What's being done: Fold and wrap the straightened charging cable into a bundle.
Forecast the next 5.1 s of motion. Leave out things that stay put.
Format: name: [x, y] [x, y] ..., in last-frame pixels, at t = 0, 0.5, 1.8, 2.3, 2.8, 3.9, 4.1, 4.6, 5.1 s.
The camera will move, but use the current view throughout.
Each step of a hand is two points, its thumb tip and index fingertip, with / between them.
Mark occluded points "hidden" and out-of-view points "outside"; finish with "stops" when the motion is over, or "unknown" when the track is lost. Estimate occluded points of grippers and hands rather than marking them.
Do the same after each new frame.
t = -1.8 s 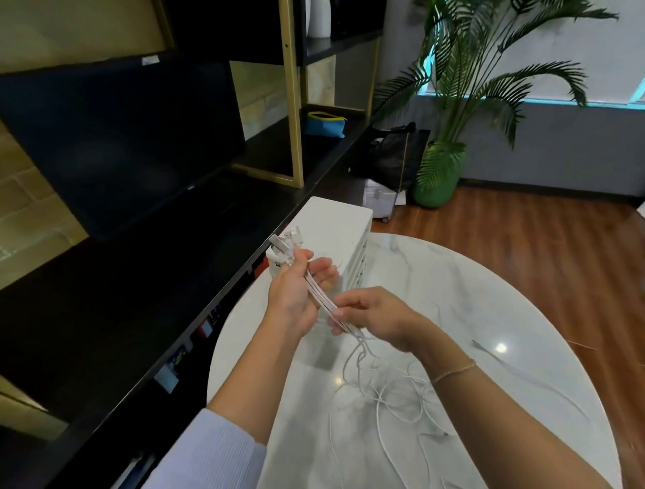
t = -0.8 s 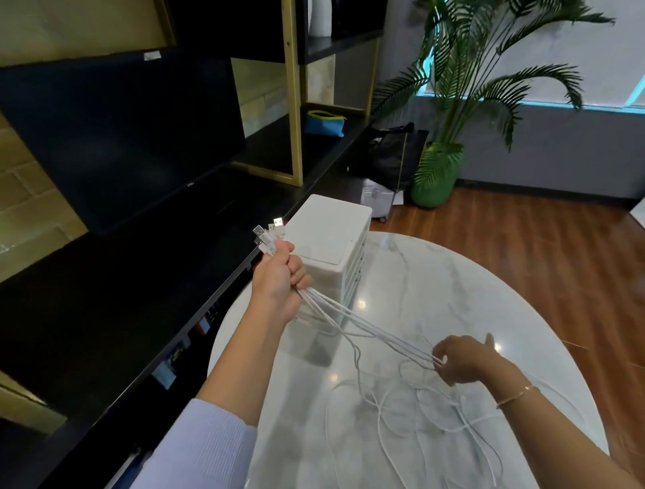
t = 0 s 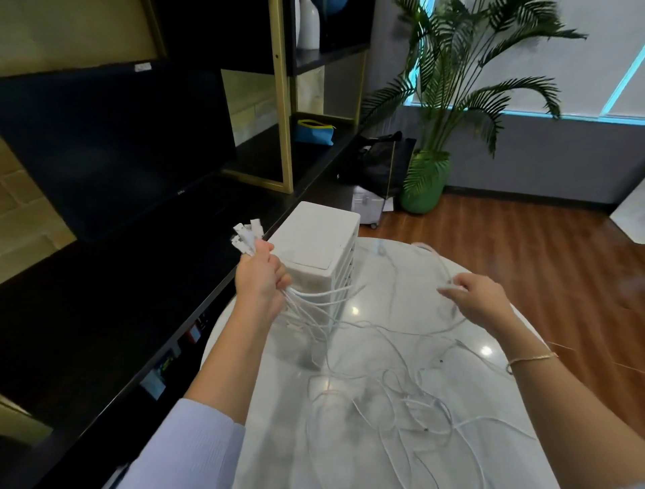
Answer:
bunch of white charging cables: [322, 308] [343, 326] [327, 329] [329, 341] [322, 302] [349, 351] [347, 351] [326, 323] [337, 325]
left hand: [261, 239]/[273, 247] [316, 241]/[329, 249] [300, 253]/[310, 254] [300, 250]/[311, 254] [279, 245]/[311, 254] [296, 252]/[322, 272] [320, 275]/[334, 290] [267, 261]/[283, 268] [251, 252]/[268, 258]
right hand: [438, 284]/[447, 299] [320, 289]/[317, 299] [317, 322]/[306, 337] [310, 311]/[301, 330] [315, 301]/[313, 323] [321, 283]/[315, 305] [315, 301]/[313, 313] [343, 339]/[332, 348] [431, 374]/[419, 356]

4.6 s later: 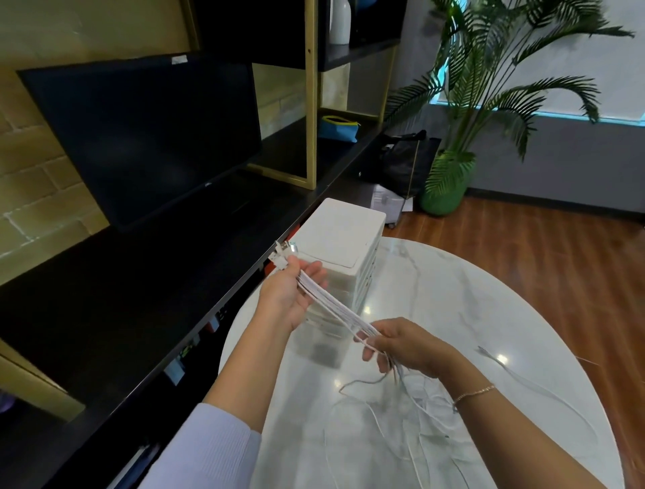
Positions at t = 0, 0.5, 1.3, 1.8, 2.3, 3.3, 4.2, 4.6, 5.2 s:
bunch of white charging cables: [353, 323] [363, 325] [339, 301] [344, 313] [355, 318] [348, 311] [344, 290] [335, 295] [357, 348]
left hand: [296, 257]/[312, 265] [280, 246]/[297, 253] [311, 255]/[326, 259] [313, 259]/[327, 265] [333, 242]/[345, 252] [291, 226]/[308, 231] [312, 244]/[328, 246] [317, 249]/[328, 255] [327, 260]/[338, 269]
right hand: [368, 339]/[357, 348] [457, 381]/[443, 362] [345, 298]/[347, 335] [360, 316]/[359, 330] [362, 297]/[342, 283] [439, 360]/[441, 325] [341, 294]/[337, 312] [341, 290]/[340, 319] [335, 318]/[332, 339]

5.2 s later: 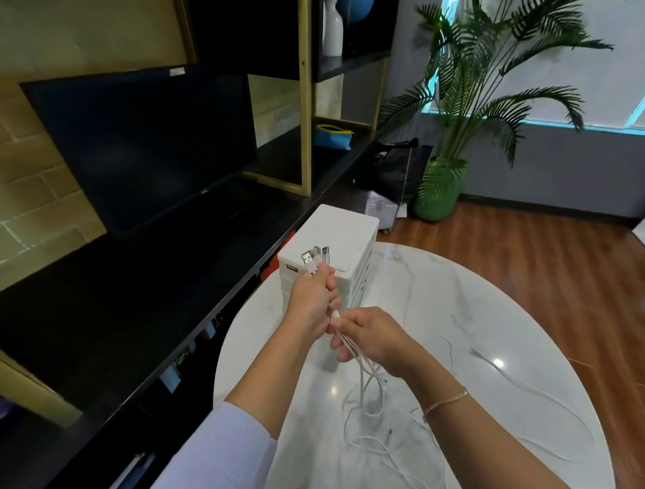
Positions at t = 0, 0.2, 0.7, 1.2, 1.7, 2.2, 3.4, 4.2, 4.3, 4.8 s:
bunch of white charging cables: [351, 348] [345, 323] [339, 326] [338, 328] [322, 350] [323, 346] [388, 305] [404, 337] [405, 336] [354, 270]
left hand: [322, 263]/[332, 272] [327, 269]/[336, 274] [314, 272]/[324, 277] [294, 281]/[313, 285] [285, 293]/[295, 300] [279, 283]/[292, 288] [264, 266]/[276, 267] [403, 272]/[403, 281] [400, 283]/[401, 288] [343, 253]/[332, 265]
right hand: [330, 319]/[327, 339] [335, 327]/[332, 336] [339, 327]/[340, 352] [344, 337]/[343, 359] [322, 360]/[320, 378] [328, 357]/[333, 381] [477, 303]/[500, 330] [377, 262]/[390, 280] [374, 262]/[390, 286] [436, 273]/[440, 288]

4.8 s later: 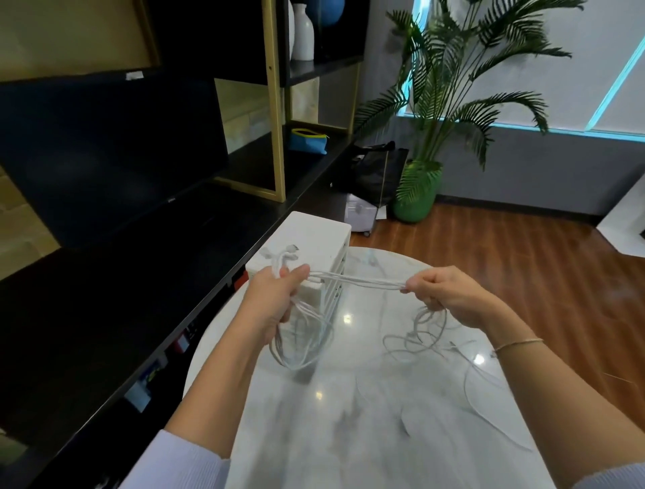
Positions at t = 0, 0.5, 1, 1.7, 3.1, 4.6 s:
bunch of white charging cables: [317, 282] [305, 286] [283, 295] [277, 294] [297, 281] [300, 259]
left hand: [305, 266]/[293, 279] [287, 252]/[270, 263] [258, 249]/[249, 263] [248, 249]/[237, 262] [293, 236]/[276, 247] [275, 212]/[259, 228]
right hand: [401, 282]/[405, 297] [428, 285]/[454, 302] [431, 307]/[422, 317] [498, 305]/[498, 304] [394, 312]/[393, 324] [422, 372]/[457, 361]

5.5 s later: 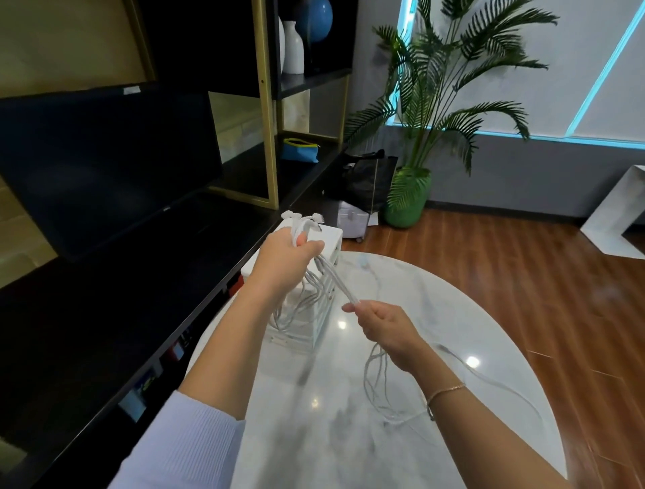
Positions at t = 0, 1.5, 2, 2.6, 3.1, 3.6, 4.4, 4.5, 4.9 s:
bunch of white charging cables: [314, 282] [335, 294] [333, 292] [328, 295] [327, 284] [329, 306] [357, 337] [354, 338] [418, 332]
left hand: [319, 239]/[308, 242] [349, 259]/[338, 262] [343, 252]/[330, 259] [333, 257]/[314, 263] [332, 248]/[312, 250] [348, 259]/[324, 269] [354, 251]/[372, 273] [354, 246]/[370, 265] [346, 252]/[347, 267]
right hand: [354, 300]/[341, 309] [364, 300]/[358, 281] [364, 298]/[355, 312] [395, 346]/[390, 359] [388, 353]/[385, 363] [405, 392]/[393, 398] [354, 305]/[366, 264] [351, 302]/[349, 262] [361, 261]/[359, 288]

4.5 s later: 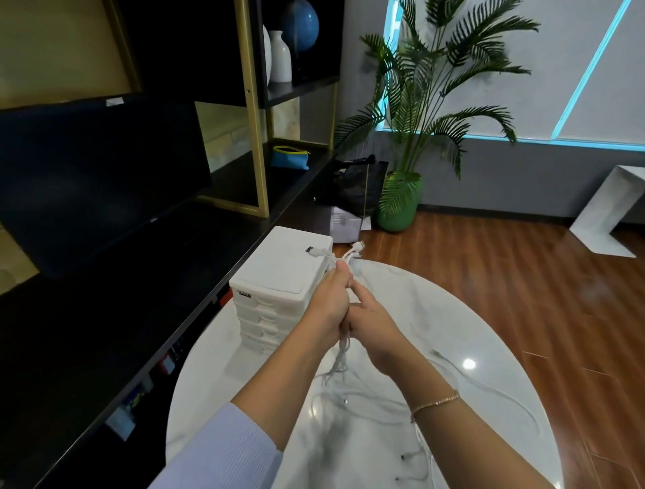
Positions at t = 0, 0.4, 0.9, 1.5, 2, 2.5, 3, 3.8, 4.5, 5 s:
bunch of white charging cables: [343, 351] [406, 343] [415, 329] [407, 325] [420, 317] [354, 267] [328, 284] [361, 327] [360, 309] [322, 280]
left hand: [340, 256]/[357, 275] [332, 263]/[333, 278] [360, 273]/[357, 314] [367, 318]/[372, 329] [368, 290]/[363, 333] [294, 225]/[326, 238] [276, 248]/[312, 242] [358, 309]/[349, 291] [351, 288]/[354, 334] [314, 257]/[292, 293]
right hand: [338, 313]/[336, 273] [347, 272]/[346, 300] [358, 286]/[368, 304] [362, 280]/[371, 292] [374, 280]/[379, 285] [360, 267]/[350, 299] [351, 293]/[365, 327] [352, 334]/[359, 338] [381, 277]/[387, 281] [401, 251]/[410, 278]

